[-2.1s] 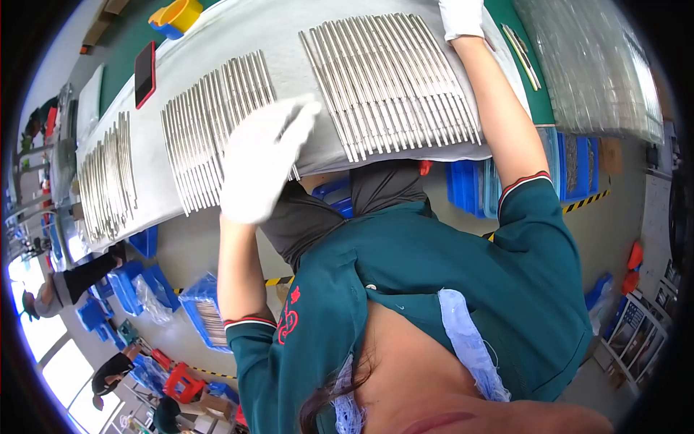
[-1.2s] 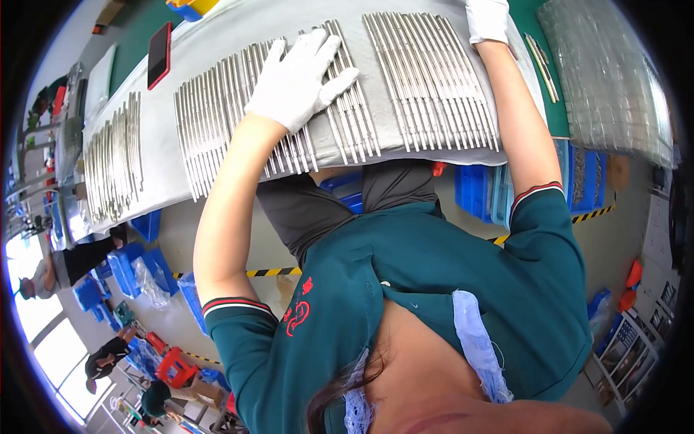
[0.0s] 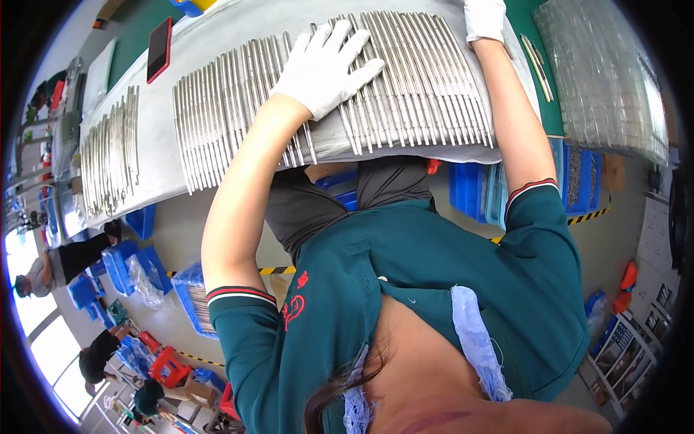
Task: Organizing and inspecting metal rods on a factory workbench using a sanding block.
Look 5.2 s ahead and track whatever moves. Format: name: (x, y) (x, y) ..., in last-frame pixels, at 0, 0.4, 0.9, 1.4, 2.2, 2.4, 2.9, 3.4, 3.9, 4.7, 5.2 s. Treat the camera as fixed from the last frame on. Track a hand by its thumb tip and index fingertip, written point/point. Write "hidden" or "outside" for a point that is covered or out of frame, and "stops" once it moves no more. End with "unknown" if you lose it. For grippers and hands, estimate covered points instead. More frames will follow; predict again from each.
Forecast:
dark sanding block: hidden hidden hidden outside (406, 65) (394, 93) (355, 96) (344, 109) (393, 93) (387, 92) hidden
single metal rod: hidden (332, 84) (338, 102) (285, 92) (345, 150) (348, 149) (354, 147) (353, 146) (352, 146) (350, 147) (204, 191)
left hand: (361, 75)/(375, 50) (367, 129)/(340, 65) (364, 162)/(353, 113) (265, 72)/(309, 85) (335, 143)/(361, 159) (339, 140)/(367, 152) (352, 146)/(369, 151) (353, 145)/(369, 152) (353, 147)/(367, 149) (340, 143)/(355, 150) (206, 183)/(201, 171)
right hand: outside outside outside outside (430, 88)/(417, 40) (431, 101)/(406, 60) (391, 106)/(351, 81) (382, 114)/(343, 96) (427, 103)/(392, 81) (422, 101)/(383, 72) outside

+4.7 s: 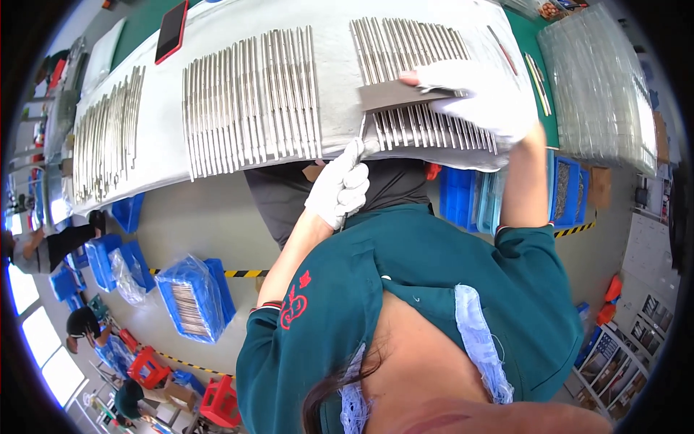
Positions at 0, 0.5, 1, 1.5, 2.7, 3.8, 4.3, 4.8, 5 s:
single metal rod: (358, 146) (211, 175) (332, 82) hidden hidden hidden hidden hidden hidden
batch of metal rods: (421, 80) (421, 80) (421, 80) (421, 80) (420, 89) (437, 92) (416, 91) (432, 92) (416, 92)
left hand: (347, 142)/(363, 150) (214, 166)/(210, 153) (334, 100)/(354, 74) (357, 83)/(370, 50) (404, 76)/(409, 40) (433, 87)/(445, 53) (405, 85)/(411, 50) (429, 93)/(431, 56) (427, 85)/(425, 47)
right hand: (437, 106)/(405, 75) outside outside outside outside outside outside outside outside

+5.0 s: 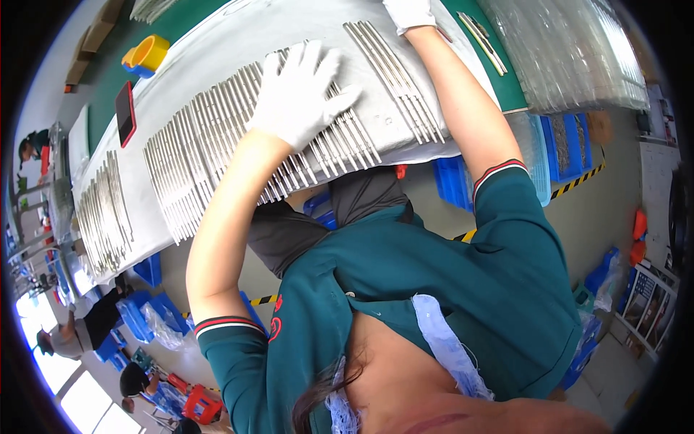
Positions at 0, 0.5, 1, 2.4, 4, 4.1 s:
batch of metal rods: (338, 106) (368, 99) (340, 107) (315, 96) (302, 119) (302, 119)
left hand: (352, 92)/(340, 53) (408, 114)/(387, 70) (388, 150)/(360, 100) (412, 149)/(409, 107) (305, 106)/(301, 70) (309, 102)/(306, 66)

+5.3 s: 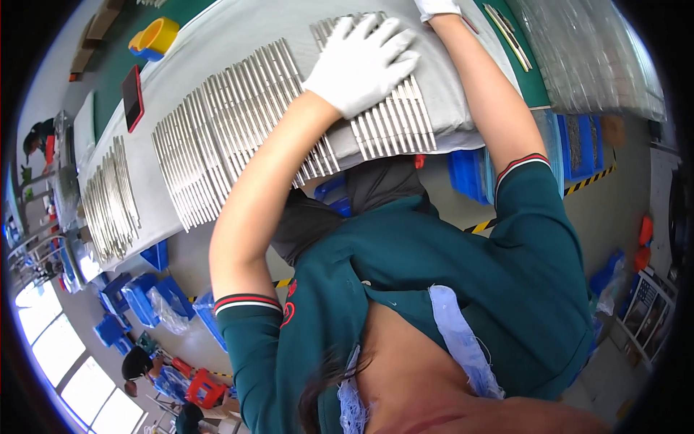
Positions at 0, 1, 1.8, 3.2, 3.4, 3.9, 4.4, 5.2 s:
batch of metal rods: (222, 141) (222, 141) (222, 141) (222, 149) (220, 147) (199, 159) (204, 152) (214, 149)
left hand: (399, 68)/(407, 47) (361, 46)/(360, 21) (364, 26)/outside (266, 68)/(244, 37) (286, 59)/(262, 26) (366, 22)/outside (212, 90)/(181, 72) (213, 103)/(190, 92)

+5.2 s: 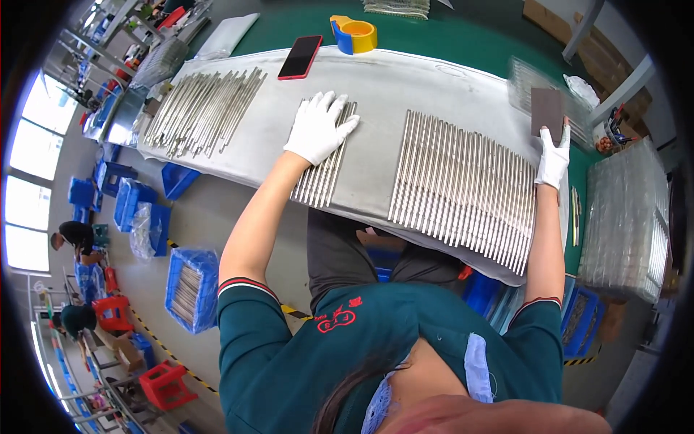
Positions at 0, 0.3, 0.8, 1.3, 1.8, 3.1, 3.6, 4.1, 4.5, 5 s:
left hand: (355, 121)/(342, 96) (360, 123)/(349, 98) (384, 131)/(374, 102) (380, 129)/(371, 99) (344, 121)/(332, 96) (347, 123)/(336, 97) stops

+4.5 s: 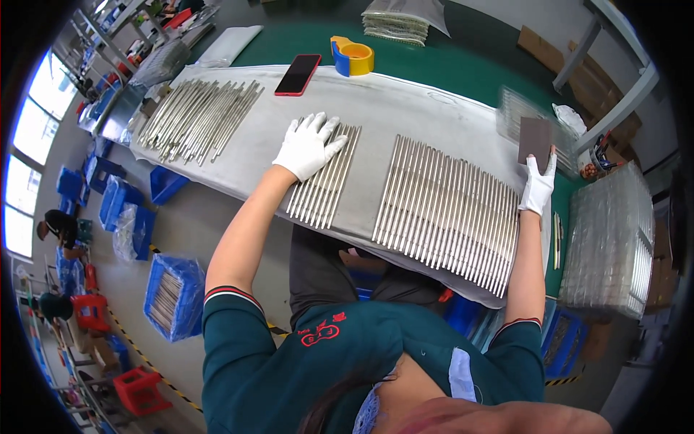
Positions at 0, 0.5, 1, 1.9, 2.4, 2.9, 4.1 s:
batch of metal rods: (322, 174) (322, 174) (322, 173) (321, 174) (334, 179) (372, 187) (373, 188)
left hand: (341, 143)/(331, 118) (341, 142)/(331, 118) (341, 142)/(331, 119) (340, 143)/(330, 120) (370, 161)/(369, 136) (304, 138)/(295, 129) (387, 134)/(384, 127)

